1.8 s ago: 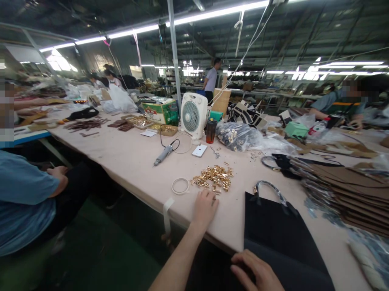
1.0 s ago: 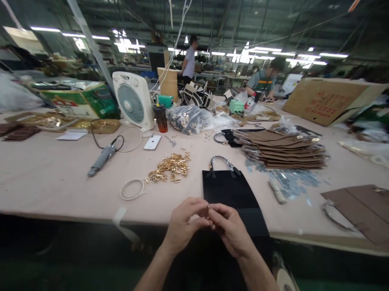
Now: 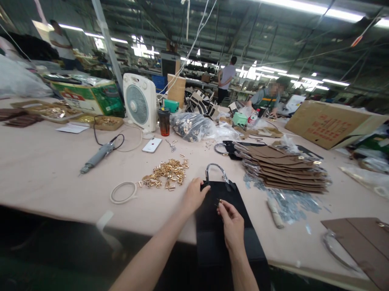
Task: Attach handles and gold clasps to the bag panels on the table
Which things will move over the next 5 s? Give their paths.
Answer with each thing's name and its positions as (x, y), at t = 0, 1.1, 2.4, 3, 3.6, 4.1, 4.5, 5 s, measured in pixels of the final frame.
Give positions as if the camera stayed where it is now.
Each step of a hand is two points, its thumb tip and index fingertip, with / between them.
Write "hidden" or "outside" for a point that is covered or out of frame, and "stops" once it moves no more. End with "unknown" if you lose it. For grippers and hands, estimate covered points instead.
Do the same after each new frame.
black bag panel with handle: (226, 225) (227, 225) (230, 226) (230, 226) (230, 226) (230, 226) (221, 228) (217, 227)
gold strap loop clasp: (220, 201) (206, 188) (202, 195) (202, 195) (202, 195) (202, 195) hidden hidden
gold strap loop clasp: hidden hidden (169, 184) (190, 190) (219, 217) (230, 243) (246, 208) (238, 195)
left hand: (208, 187)/(204, 186) (198, 188)/(200, 182) unknown
right hand: (220, 205)/(220, 201) (206, 190)/(207, 189) (173, 187)/(171, 189) (196, 191)/(189, 191) (220, 224)/(218, 215) (232, 245)/(226, 238) (249, 209)/(246, 204) (239, 197)/(237, 194)

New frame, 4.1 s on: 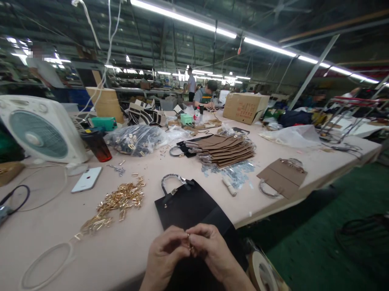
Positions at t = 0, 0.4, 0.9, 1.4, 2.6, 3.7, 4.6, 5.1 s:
black bag panel with handle: (194, 220) (192, 227) (192, 226) (192, 226) (194, 230) (193, 230) (190, 219) (192, 219)
gold strap loop clasp: (189, 238) (203, 197) (197, 188) (194, 183) (190, 186) (189, 186) (188, 193) (188, 193)
left hand: (190, 251)/(189, 238) (186, 188)/(190, 180) (193, 183)/(192, 183) (192, 174)/(190, 176) (185, 185)/(184, 189) (185, 186)/(185, 186) (186, 189)/(179, 188) (122, 231)/(123, 225)
right hand: (190, 239)/(187, 235) (204, 196)/(203, 193) (198, 190)/(197, 188) (195, 184)/(194, 183) (191, 187)/(191, 187) (190, 187)/(190, 187) (191, 191)/(193, 187) (198, 188)/(199, 184)

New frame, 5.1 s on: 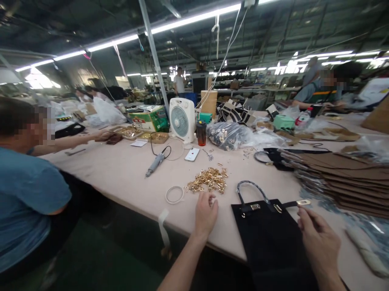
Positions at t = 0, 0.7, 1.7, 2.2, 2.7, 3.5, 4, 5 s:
gold twist lock: hidden hidden hidden hidden hidden hidden (212, 199) (180, 197)
left hand: (214, 202)/(216, 198) (208, 189)/(204, 176) (232, 187)/(222, 172) (241, 193)/(239, 182) (239, 181)/(235, 173) (211, 161)/(211, 166) (215, 202)/(218, 199) (175, 207)/(179, 198)
right hand: (301, 212)/(301, 209) (244, 231)/(243, 227) (245, 228)/(242, 226) (244, 229)/(242, 226) (244, 229)/(243, 226) (244, 226)/(242, 224) (244, 233)/(244, 227) (184, 201)/(183, 195)

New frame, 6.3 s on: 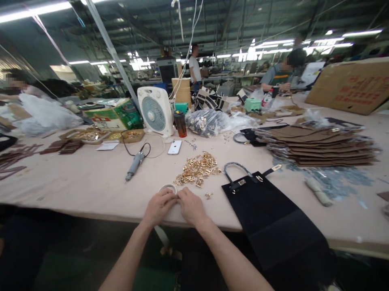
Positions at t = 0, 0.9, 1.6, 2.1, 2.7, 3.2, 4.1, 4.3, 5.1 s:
gold twist lock: (177, 196) (235, 191) (239, 188) (237, 190) (236, 191) (237, 189) (236, 192) stops
left hand: (176, 199)/(178, 200) (214, 196)/(213, 193) (239, 196)/(234, 187) (239, 196)/(234, 188) (239, 196)/(234, 189) (238, 197)/(233, 186) (239, 197)/(235, 188) (239, 197)/(232, 185) (237, 196)/(236, 190)
right hand: (179, 199)/(178, 199) (235, 192)/(233, 190) (244, 188)/(241, 184) (242, 188)/(240, 185) (240, 189)/(238, 185) unknown

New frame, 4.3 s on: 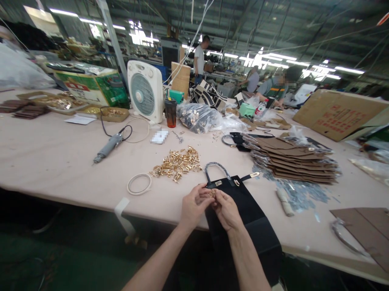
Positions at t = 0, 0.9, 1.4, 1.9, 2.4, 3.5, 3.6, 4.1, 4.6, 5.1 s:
black bag panel with handle: (242, 221) (242, 221) (242, 221) (242, 221) (242, 221) (233, 223) (233, 223) (234, 222) (238, 220) (236, 217)
gold strap loop clasp: hidden hidden hidden (211, 191) (211, 191) (212, 193) (211, 192) (215, 189) (218, 185) (219, 185)
gold strap loop clasp: (236, 183) (236, 183) (236, 183) (236, 183) (236, 183) (238, 183) (239, 183) (244, 181) (248, 180) (246, 179)
gold twist lock: (212, 194) (211, 194) (215, 199) (216, 201) (218, 204) (235, 193) (235, 186) (238, 183) (242, 184) (238, 184)
left hand: (213, 199)/(209, 186) (211, 198)/(211, 192) (216, 203)/(219, 198) (216, 202)/(217, 201) (220, 207)/(221, 204) (215, 199)/(210, 182) (214, 196)/(208, 183) (214, 181)/(211, 178) (217, 182)/(229, 184) (218, 182)/(229, 183)
right hand: (215, 191)/(211, 191) (218, 198)/(217, 193) (221, 202)/(219, 203) (222, 205)/(220, 204) (223, 203)/(219, 206) (235, 197)/(235, 191) (236, 191)/(235, 185) (239, 186)/(238, 181) (242, 187)/(242, 182) (239, 186)/(238, 181)

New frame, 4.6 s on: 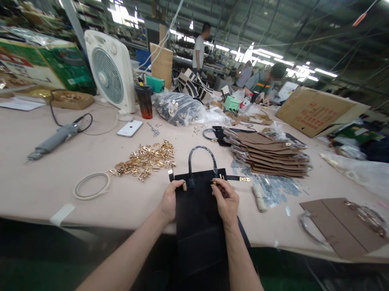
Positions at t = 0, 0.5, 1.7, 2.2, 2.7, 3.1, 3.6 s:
gold strap loop clasp: (222, 177) (220, 176) hidden (215, 181) stops
gold twist lock: (213, 183) (209, 183) (203, 181) stops
right hand: (214, 186)/(214, 180) (211, 185)/(209, 179) (207, 186)/(200, 179) (207, 187)/(199, 179) (211, 187)/(200, 180) (212, 184)/(200, 180) (210, 193)/(198, 183)

